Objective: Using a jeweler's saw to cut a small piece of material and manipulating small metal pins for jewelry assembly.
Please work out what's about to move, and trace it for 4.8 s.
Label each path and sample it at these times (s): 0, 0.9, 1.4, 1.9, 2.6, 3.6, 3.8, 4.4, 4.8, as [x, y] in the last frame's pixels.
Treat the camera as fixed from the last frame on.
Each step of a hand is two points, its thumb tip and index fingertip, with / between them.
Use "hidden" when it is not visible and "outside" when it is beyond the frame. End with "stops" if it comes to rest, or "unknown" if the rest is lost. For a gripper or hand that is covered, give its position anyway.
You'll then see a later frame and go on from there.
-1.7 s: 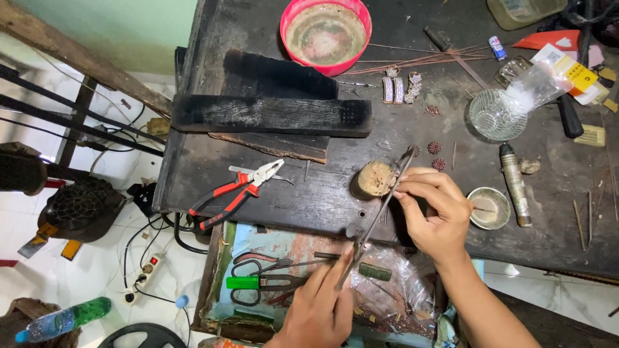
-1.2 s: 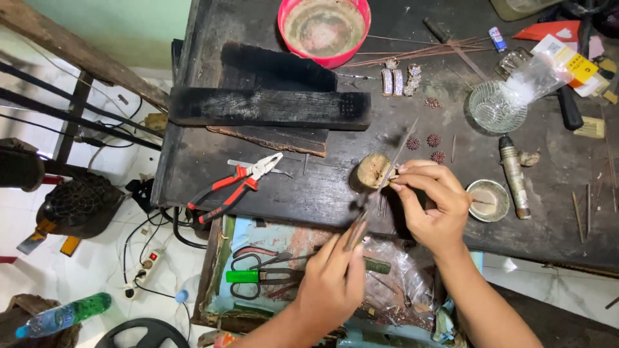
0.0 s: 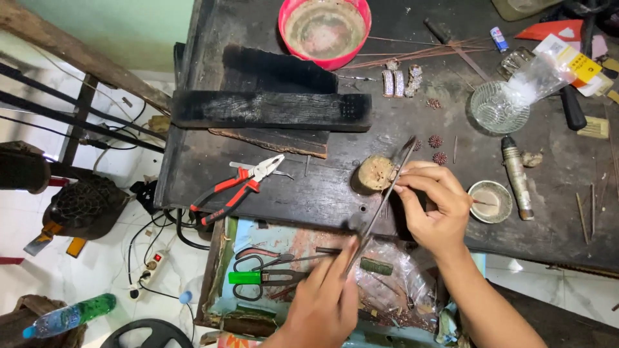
jeweler's saw: [375, 215] [372, 216] [383, 200] [368, 216] [373, 215] [370, 219] [373, 209] [371, 215] [371, 220]
left hand: [348, 278]/[353, 241] [348, 276]/[349, 239] [355, 259]/[354, 239] [344, 271]/[346, 243] [347, 273]/[349, 240] [344, 281]/[346, 244] [347, 266]/[350, 236] [346, 272]/[347, 241] [346, 275]/[346, 246]

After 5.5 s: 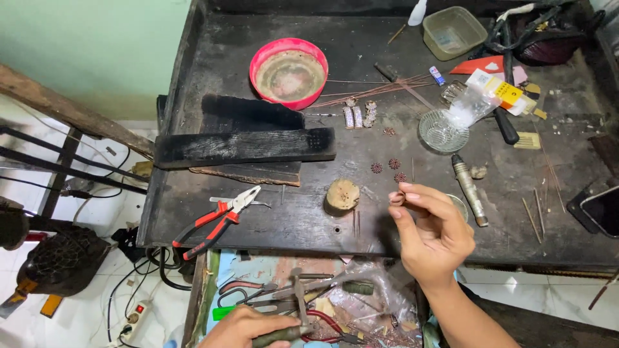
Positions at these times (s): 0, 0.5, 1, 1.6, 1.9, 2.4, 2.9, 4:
jeweler's saw: [311, 302] [348, 302] stops
small copper jewelry piece: [399, 197] [388, 216] [379, 223] [378, 233] [374, 236] [370, 232] [366, 233] [368, 227]
left hand: [290, 344]/[299, 323] [328, 285]/[334, 273] [368, 239]/[371, 231] [370, 251]/[372, 239] [363, 236]/[366, 237] [360, 229]/[365, 236] [359, 224]/[358, 232] [362, 221]/[371, 231]
right hand: [395, 206]/[410, 200] [396, 219]/[394, 218] [379, 230]/[384, 227] [382, 241]/[404, 224] [375, 244]/[411, 225] [368, 244]/[403, 224] [362, 236]/[401, 207] [360, 239]/[393, 205]

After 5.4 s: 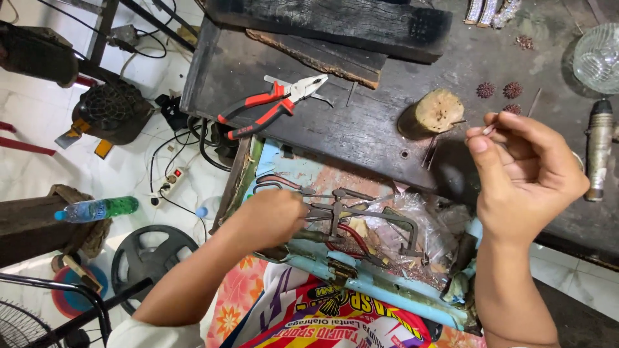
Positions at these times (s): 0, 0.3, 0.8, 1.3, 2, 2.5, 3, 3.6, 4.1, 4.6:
jeweler's saw: [348, 218] [348, 218] [348, 218] [348, 218] [348, 218] [348, 218] [348, 218] [332, 252] [314, 193] [305, 183]
small copper jewelry piece: [488, 129] [484, 131] [500, 128] [583, 119] [564, 170] [549, 168] [583, 170] [589, 165] [576, 164] [566, 165]
blue-lined wooden drawer: [348, 227] [348, 227] [348, 227] [348, 229] [340, 246] [341, 231] stops
pink paper square: hidden hidden hidden hidden [398, 227] [392, 205] [341, 181] stops
black metal shears: [314, 212] [314, 212] [314, 212] [314, 212] [314, 212] [314, 212] [314, 212] [314, 212] [314, 212] [296, 253]
left hand: [304, 223]/[290, 223] [311, 229]/[298, 225] [304, 202]/[296, 200] [317, 267]/[324, 260] [297, 331]/[311, 312] [365, 261]/[389, 231] [302, 202]/[289, 170] [308, 307]/[308, 269] [284, 217]/[281, 209] [286, 240]/[305, 236]
right hand: [476, 133]/[504, 120] [474, 134]/[499, 122] [489, 132]/[515, 119] [569, 121]/[605, 108] [544, 167]/[585, 164] [531, 167]/[564, 160] [572, 170]/[602, 162] [575, 165]/[605, 158] [561, 164]/[592, 156] [553, 166]/[580, 158]

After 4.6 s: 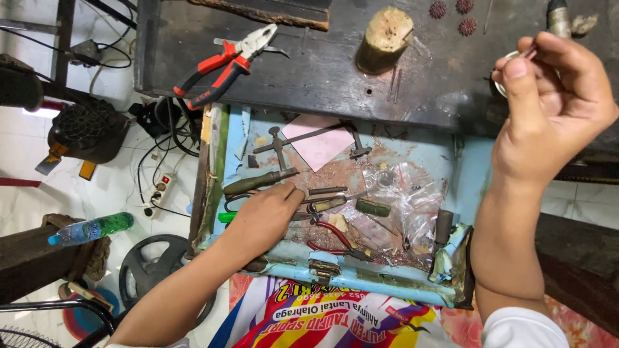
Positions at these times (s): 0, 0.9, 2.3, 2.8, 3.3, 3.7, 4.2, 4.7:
small copper jewelry piece: [527, 53] [520, 55] [421, 59] [401, 56] [416, 92] [414, 91] [417, 87] [414, 82]
thin needle file: hidden hidden hidden hidden [317, 78] [320, 78] [301, 71] [327, 78]
black metal shears: [280, 211] [252, 146] stops
green lighter: [228, 217] [239, 222] [234, 175] stops
left hand: [276, 210]/[294, 202] [311, 266]/[298, 255] unknown
right hand: [515, 57]/[540, 42] [510, 59]/[532, 50] [421, 79]/[437, 46] [412, 74]/[438, 16] [420, 99]/[453, 50] [415, 100]/[446, 51] [418, 97]/[449, 50] [413, 89]/[439, 62]

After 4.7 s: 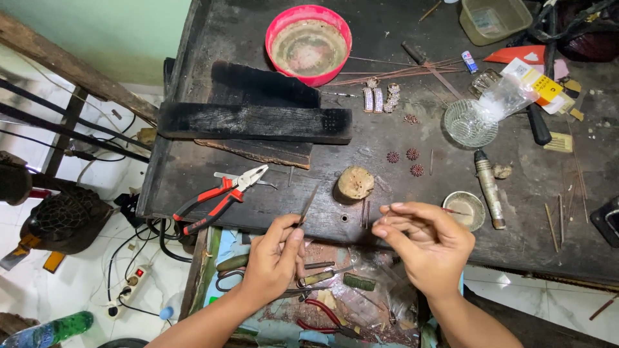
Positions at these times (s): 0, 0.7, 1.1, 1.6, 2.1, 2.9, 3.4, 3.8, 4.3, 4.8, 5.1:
small copper jewelry piece: [378, 222] [367, 198] [370, 192] stops
thin needle file: [308, 206] [315, 216] [330, 212] [358, 200] [359, 197] [363, 190] [367, 185] [364, 202] [366, 182] [368, 175] [369, 175]
left hand: [299, 237]/[304, 223] [306, 245]/[312, 223] [314, 244]/[323, 227] [348, 235]/[352, 223] [347, 225]/[357, 211] [350, 222]/[365, 215] [359, 217]/[367, 219] [358, 229]/[364, 232] [354, 219]/[368, 216] [355, 211]/[368, 211] [355, 212]/[368, 211]
right hand: [378, 228]/[395, 209] [372, 205]/[372, 198] [371, 197]/[376, 191] [375, 189]/[381, 191] [372, 191]/[384, 194] [373, 188]/[383, 200] [375, 190]/[388, 202] [374, 190]/[387, 203] [373, 188]/[382, 202] stops

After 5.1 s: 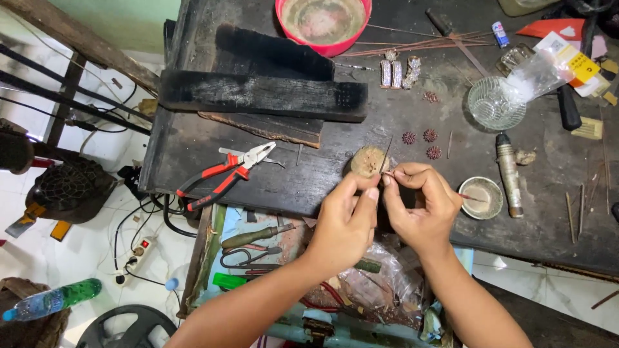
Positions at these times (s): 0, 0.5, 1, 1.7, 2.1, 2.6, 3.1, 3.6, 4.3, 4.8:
small copper jewelry piece: [387, 173] [386, 173] [388, 173] [387, 175] [387, 226] [391, 232] [390, 236] [388, 236] [382, 180] [385, 174]
thin needle file: [385, 159] [378, 182] [380, 180] [368, 162] [405, 185] [406, 183] [404, 186] [404, 184] [372, 187] [371, 187]
left hand: [368, 198]/[382, 197] [371, 212]/[375, 215] [371, 210]/[377, 213] [363, 193]/[371, 174] [377, 235]/[375, 225] [378, 240]/[377, 227] [381, 245]/[377, 231] [382, 242]/[377, 230] [356, 217]/[363, 202] [355, 221]/[364, 206]
right hand: [390, 173]/[398, 187] [390, 175]/[403, 188] [390, 175]/[402, 189] [390, 182]/[403, 174] [391, 230]/[404, 228] [392, 233]/[407, 229] [393, 239]/[389, 220] [392, 238]/[387, 219] [385, 185]/[397, 186] [389, 178]/[396, 180]

